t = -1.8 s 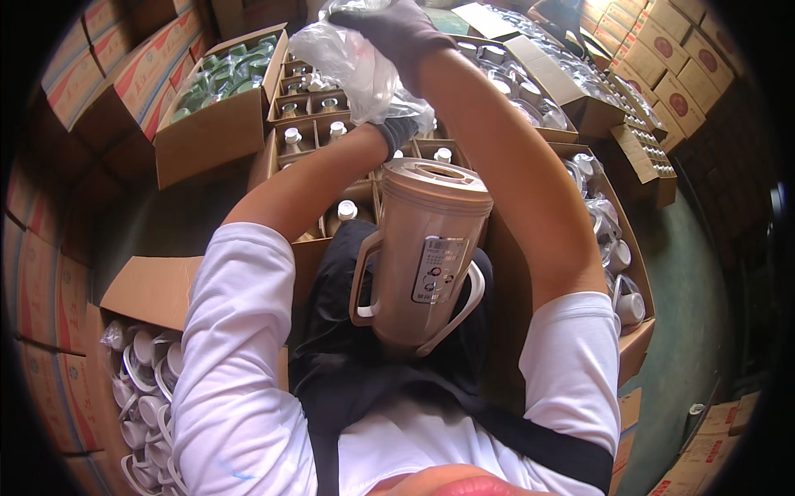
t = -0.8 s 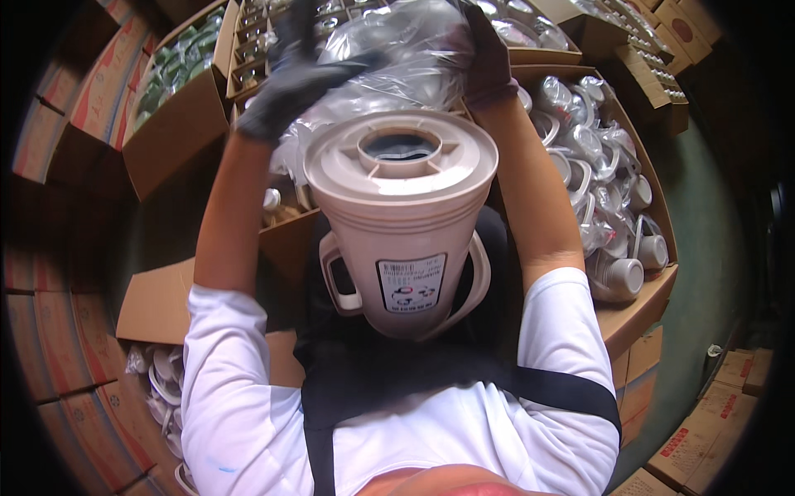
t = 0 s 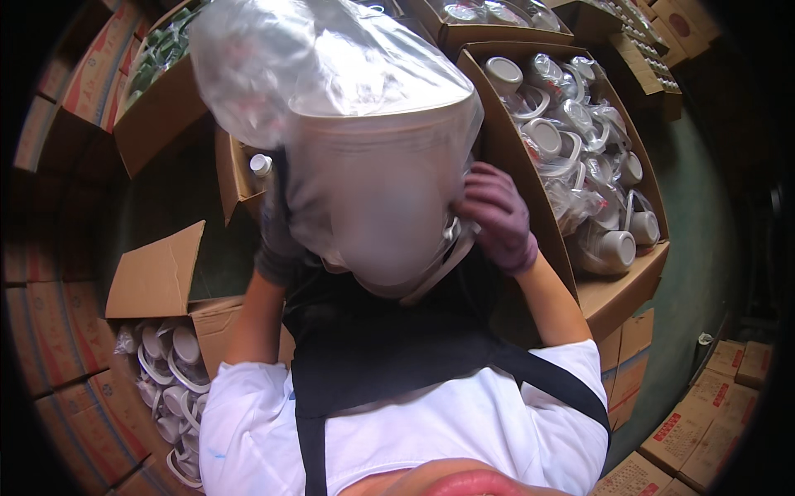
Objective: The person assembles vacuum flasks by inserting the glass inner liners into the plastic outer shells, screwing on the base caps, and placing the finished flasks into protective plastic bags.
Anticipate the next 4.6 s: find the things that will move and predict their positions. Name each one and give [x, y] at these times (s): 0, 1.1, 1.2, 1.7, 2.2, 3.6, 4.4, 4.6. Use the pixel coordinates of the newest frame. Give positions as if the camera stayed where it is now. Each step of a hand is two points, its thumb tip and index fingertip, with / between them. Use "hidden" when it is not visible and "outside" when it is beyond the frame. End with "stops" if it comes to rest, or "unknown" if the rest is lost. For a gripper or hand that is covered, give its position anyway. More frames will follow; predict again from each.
beige vacuum flask: [383, 192] [522, 209] [574, 207] [651, 285] [667, 270] [569, 203] stops
clear plastic bag: [335, 105] [546, 187] [598, 188] [636, 319] [665, 282] [567, 208] stops
left hand: [308, 199]/[282, 163] [449, 104]/[463, 93] [502, 107]/[514, 96] [635, 228]/[643, 214] [670, 192]/[673, 172] [468, 194]/[477, 171] [445, 168]/[455, 165] [429, 173]/[439, 167]
right hand: [470, 231]/[462, 202] [559, 308]/[572, 293] [631, 311]/[645, 300] [731, 357]/[728, 309] [747, 336]/[751, 301] [621, 244]/[626, 237] [616, 182]/[603, 181] [593, 216]/[602, 217]

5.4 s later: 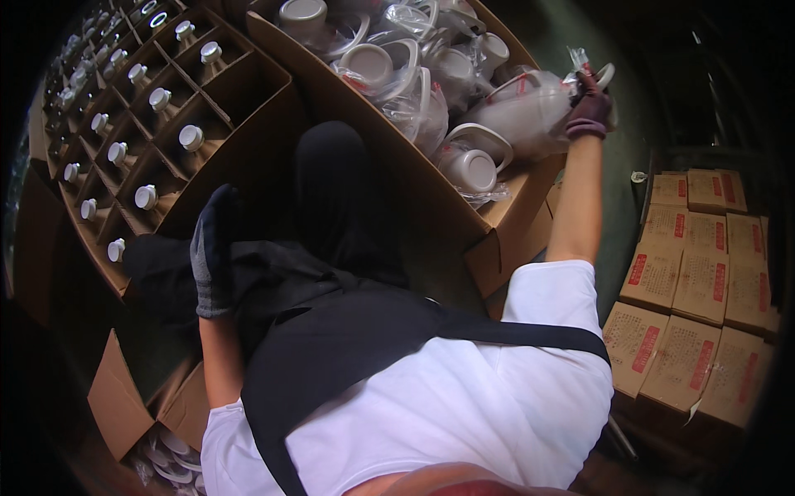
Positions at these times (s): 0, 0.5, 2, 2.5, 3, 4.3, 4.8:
beige vacuum flask: [528, 114] [288, 463] [200, 252] [219, 252] [227, 273] [164, 223] [188, 223]
clear plastic bag: [534, 112] [483, 36] [204, 392] [210, 425] stops
beige round base cap: hidden hidden [123, 341] [127, 346] [129, 351] hidden [135, 156]
left hand: [208, 213]/[225, 190] [154, 182]/[163, 153] [162, 374]/[163, 360] [113, 325]/[112, 313] [120, 330]/[119, 317] [51, 222]/[56, 190] [89, 210]/[117, 173]
right hand: [577, 68]/[577, 68] [750, 227]/[742, 116] [368, 157]/[338, 150] [364, 222]/[355, 196] [325, 226]/[278, 134] [316, 301]/[306, 273] [134, 133]/[118, 89]

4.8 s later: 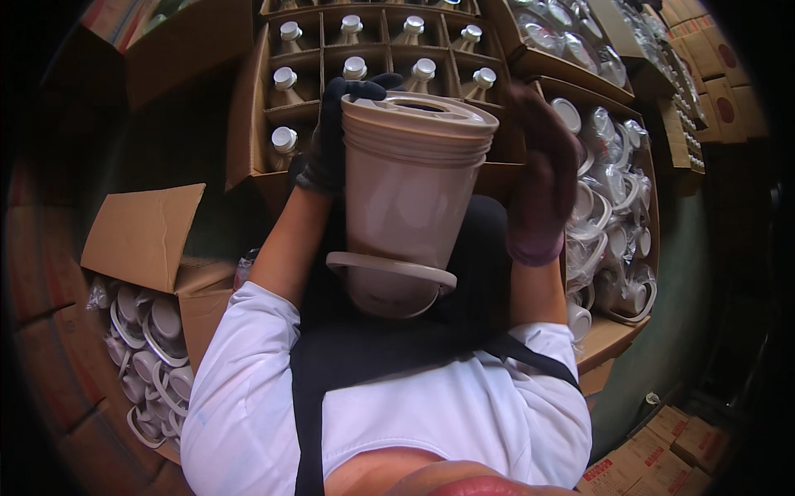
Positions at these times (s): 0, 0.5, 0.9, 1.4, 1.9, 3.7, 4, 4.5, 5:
beige vacuum flask: [407, 205] [392, 174] [395, 181] [395, 181] [395, 181] [395, 181] [395, 181] [412, 216] [404, 220]
beige round base cap: [420, 112] [398, 107] [405, 77] [323, 69] [307, 49] [426, 21] [416, 97] [436, 109] [424, 114]
silvery glass inner liner: [420, 78] [420, 78] [420, 78] [418, 88] [431, 39] [415, 140] hidden hidden hidden
left hand: [337, 95]/[385, 100] [244, 87]/[307, 52] [368, 102]/[364, 17] [294, 79]/[314, 76] [380, 105]/[374, 98] [352, 47]/[345, 0] [337, 102]/[362, 54] [396, 142]/[400, 73] [376, 136]/[396, 88]
right hand: [529, 155]/[529, 95] [495, 97]/[481, 65] [481, 72]/[457, 42] [409, 83]/[415, 59] [442, 12]/outside [471, 40]/[469, 3] [521, 104]/[480, 62] [530, 126]/[485, 86] [507, 121]/[478, 71]

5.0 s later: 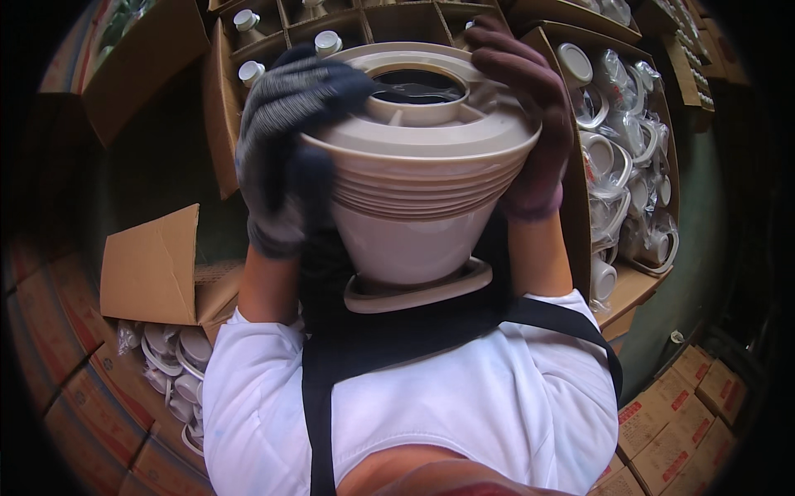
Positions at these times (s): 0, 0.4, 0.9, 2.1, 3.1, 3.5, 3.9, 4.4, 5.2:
beige vacuum flask: [416, 229] [396, 205] [410, 196] [398, 219] [434, 397] [527, 331] [433, 383] [491, 269] [501, 257]
clear plastic bag: hidden hidden hidden hidden [276, 318] [276, 318] [276, 318] [276, 318] [235, 29]
beige round base cap: [420, 102] [386, 82] [404, 81] [402, 116] [500, 365] [608, 335] [503, 416] [588, 220] [586, 200]
left hand: [364, 169]/[376, 80] [266, 104]/[310, 63] [280, 87]/[291, 48] [290, 149]/[355, 118] [487, 184]/[512, 163] [484, 325]/[478, 292] [410, 287]/[431, 245] [466, 318]/[443, 256] unknown
right hand: [528, 102]/[479, 34] [543, 98]/[466, 56] [569, 75]/[481, 30] [529, 76]/[459, 55] [540, 373]/[505, 372] [623, 231]/[628, 230] [569, 323]/[575, 322] [627, 117]/[613, 118] unknown

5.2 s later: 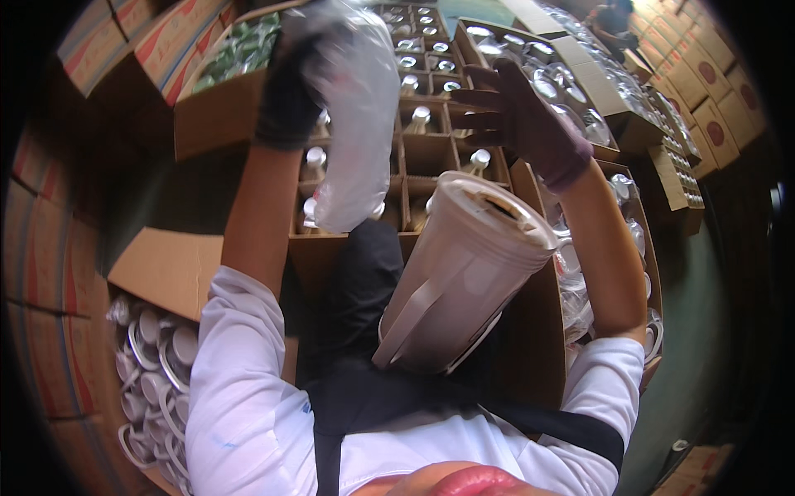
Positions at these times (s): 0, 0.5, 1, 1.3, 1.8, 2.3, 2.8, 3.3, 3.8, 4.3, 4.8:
beige vacuum flask: [460, 279] [460, 279] [460, 279] [404, 273] [404, 267] [455, 246] [601, 310] [539, 266] [601, 351] [625, 331] [622, 354]
clear plastic bag: [354, 112] [417, 65] [460, 159] [413, 238] [419, 255] [512, 307] [645, 322] [598, 258] [660, 371] [643, 363] [644, 357]
beige round base cap: [497, 211] [497, 211] [497, 211] [422, 214] [432, 181] [446, 131] hidden hidden hidden hidden hidden
left hand: [305, 50]/[320, 27] [430, 139]/[450, 100] [394, 156]/[404, 141] [341, 300]/[344, 253] [298, 284]/[303, 264] [367, 267]/[379, 259] [575, 293]/[580, 273] [537, 260]/[536, 248] [591, 320]/[593, 312] [619, 321]/[618, 317] [623, 324]/[619, 323]
right hand: [502, 63]/[464, 71] [499, 51]/[483, 48] [520, 215]/[534, 198] [470, 323]/[470, 316] [448, 332]/[446, 329] [452, 379]/[464, 375] [653, 406]/[653, 388] [574, 333]/[583, 326] [571, 383]/[594, 380] [621, 362]/[641, 363] [652, 376]/[654, 369]

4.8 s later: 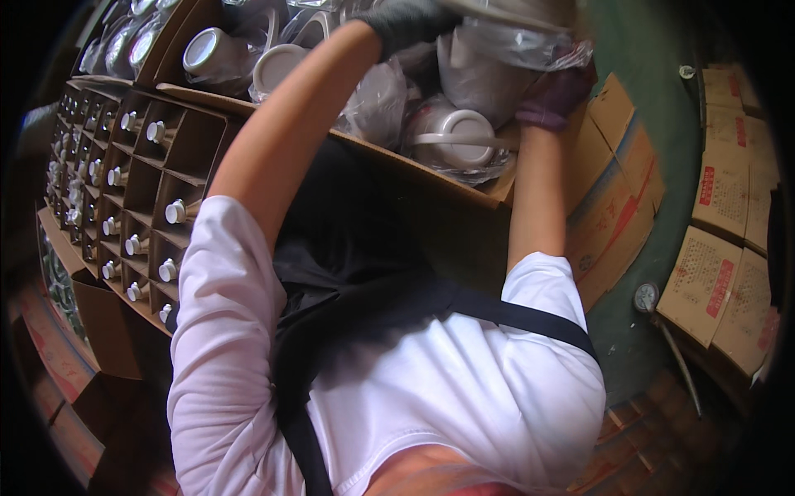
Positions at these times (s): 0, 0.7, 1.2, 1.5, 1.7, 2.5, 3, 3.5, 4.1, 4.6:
beige vacuum flask: [497, 56] [487, 45] [478, 68] [478, 68] [478, 68] [478, 68] [478, 68] hidden hidden hidden
clear plastic bag: [503, 60] [470, 72] [449, 64] [449, 64] [449, 64] [449, 64] [449, 64] hidden hidden hidden
beige vacuum flask: [515, 18] [515, 18] [515, 18] [515, 18] [496, 10] [519, 20] outside [244, 234] [264, 317] [236, 302]
clear plastic bag: [502, 20] [502, 20] [502, 20] [502, 20] [491, 6] [518, 16] outside [235, 272] [295, 379] [263, 388]
left hand: [458, 23]/[456, 25] [445, 72]/[446, 54] [460, 92]/[463, 76] [461, 130]/[470, 109] [463, 158]/[469, 145] [441, 147]/[447, 125] [402, 82]/[417, 67] [131, 300]/[118, 294] [255, 357]/[263, 351] [186, 433]/[173, 421]
right hand: [576, 49]/[569, 36] [512, 102]/[522, 94] [526, 71]/[527, 71] [541, 3]/[580, 1] outside [478, 15]/[489, 3] unknown

